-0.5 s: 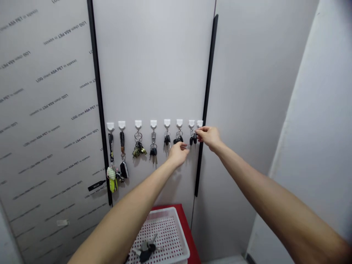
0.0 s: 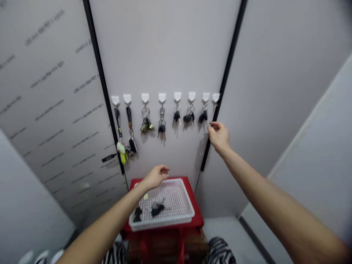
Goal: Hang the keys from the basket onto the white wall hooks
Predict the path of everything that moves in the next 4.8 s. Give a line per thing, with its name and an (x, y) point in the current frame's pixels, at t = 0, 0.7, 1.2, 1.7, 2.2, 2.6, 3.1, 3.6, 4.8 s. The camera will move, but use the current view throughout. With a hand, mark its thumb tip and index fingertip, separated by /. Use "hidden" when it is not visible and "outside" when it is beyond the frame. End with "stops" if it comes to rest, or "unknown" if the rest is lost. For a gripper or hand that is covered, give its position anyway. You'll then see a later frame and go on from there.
bunch of black and silver keys: (157, 209) (156, 208) (168, 181) (178, 176) (211, 135) (215, 112) (213, 115) stops
left hand: (168, 176)/(170, 171) (152, 206)/(155, 204) (163, 183)/(165, 179) (170, 173)/(174, 170) (185, 156)/(188, 153) (181, 155)/(182, 153) (154, 157)/(153, 147) (138, 130)/(117, 103) (136, 123)/(137, 127)

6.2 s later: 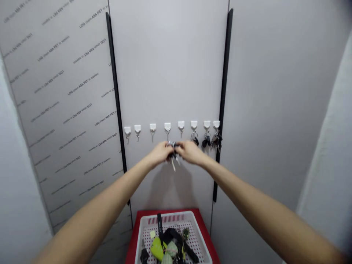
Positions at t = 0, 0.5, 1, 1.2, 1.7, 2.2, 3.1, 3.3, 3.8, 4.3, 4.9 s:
lanyard keychain with neon green charm: (163, 248) (163, 248) (163, 248) (163, 248) (163, 248) (163, 248) (163, 248) (163, 248) (163, 248) (163, 248) (166, 234)
black keys with oval fob: (195, 141) (195, 141) (195, 124) (195, 117) (193, 189) (178, 228) hidden hidden hidden hidden hidden
pair of black-headed keys: (206, 142) (206, 142) (214, 133) (215, 118) (228, 140) (231, 121) hidden hidden hidden hidden hidden
left hand: (173, 150)/(175, 152) (184, 189)/(183, 184) unknown
right hand: (176, 149)/(173, 151) (199, 168)/(195, 162) (214, 128)/(212, 128) (217, 119)/(215, 118) (222, 139)/(222, 141) (227, 127)/(226, 126) unknown

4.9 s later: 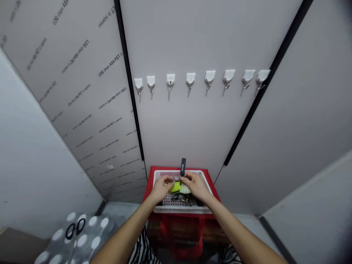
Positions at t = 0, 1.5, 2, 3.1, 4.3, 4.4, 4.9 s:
lanyard keychain with neon green charm: (180, 186) (176, 187) (172, 186) (146, 134) (138, 138) stops
black fob on braided strap: (204, 200) (204, 200) (204, 200) (204, 200) (177, 187) (178, 186) (175, 183)
left hand: (173, 184)/(174, 182) (179, 180)/(181, 174) (174, 164)/(179, 169) (142, 105)/(142, 106) (169, 188)/(172, 181) (173, 196)/(175, 186) (176, 191)/(174, 188)
right hand: (180, 179)/(181, 184) (177, 171)/(177, 170) (172, 160)/(169, 160) (135, 93)/(144, 98) (184, 189)/(181, 184) (185, 194)/(181, 186) (184, 186)/(181, 184)

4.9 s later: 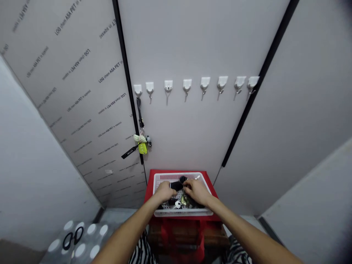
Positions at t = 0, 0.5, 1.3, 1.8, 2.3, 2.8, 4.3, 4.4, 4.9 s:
black fob on braided strap: (176, 186) (178, 170) (176, 155) (167, 162) (151, 137) (147, 125) (154, 128) stops
key ring with brass charm: (185, 200) (185, 200) (185, 200) (185, 200) (185, 200) (185, 200) (182, 199) (181, 200) (187, 189)
left hand: (177, 194)/(175, 190) (173, 168)/(173, 171) (176, 157)/(178, 158) (168, 146)/(167, 145) (157, 118)/(157, 119) (152, 101)/(155, 100) (176, 206)/(178, 197) (176, 207)/(178, 200) (174, 193)/(174, 192)
right hand: (185, 188)/(182, 186) (184, 177)/(180, 185) (178, 163)/(181, 159) (167, 141)/(164, 143) (153, 113)/(155, 114) (146, 93)/(150, 95) (186, 206)/(182, 198) (186, 206)/(182, 198) (188, 191)/(188, 190)

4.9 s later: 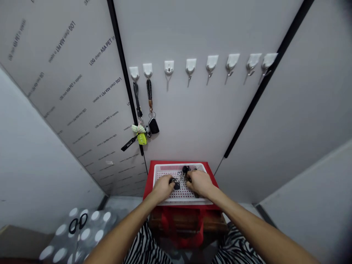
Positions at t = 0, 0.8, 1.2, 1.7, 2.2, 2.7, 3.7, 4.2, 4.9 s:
key ring with brass charm: (188, 180) (181, 177) (177, 167) (177, 160) (173, 136) (169, 93) (168, 101) stops
small bunch of black keys: hidden hidden hidden hidden (172, 177) (172, 177) (172, 177) (179, 184) (178, 182)
left hand: (174, 183)/(174, 182) (184, 175)/(186, 171) (182, 157)/(184, 158) (182, 147)/(184, 148) (165, 137)/(168, 132) (164, 79)/(164, 72) (174, 180)/(176, 171) (175, 187)/(177, 181) (175, 186)/(177, 185)
right hand: (188, 182)/(189, 180) (186, 166)/(186, 168) (182, 181)/(178, 176) (183, 162)/(180, 162) (180, 118)/(182, 123) (172, 63)/(171, 65) (190, 168)/(188, 167) (186, 182)/(183, 183) (195, 184)/(191, 181)

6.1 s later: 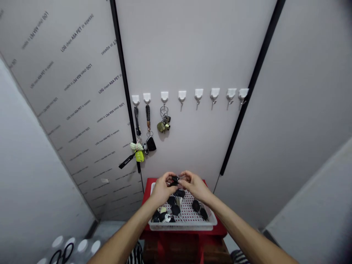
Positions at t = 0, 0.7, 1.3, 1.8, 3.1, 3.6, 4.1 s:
small bunch of black keys: (175, 180) (181, 179) (177, 171) (176, 167) (181, 114) stops
black keys with oval fob: (174, 206) (174, 206) (174, 206) (174, 206) (174, 206) (171, 203) (176, 191)
left hand: (177, 188)/(176, 178) (176, 175)/(175, 168) (175, 166)/(176, 170) (175, 160)/(175, 163) (176, 164)/(179, 160) (169, 208)/(172, 199) (171, 190)/(171, 196)
right hand: (179, 182)/(179, 178) (182, 171)/(183, 174) (180, 167)/(178, 166) (178, 166)/(176, 164) (190, 154)/(187, 153) (176, 212)/(172, 200) (184, 192)/(181, 192)

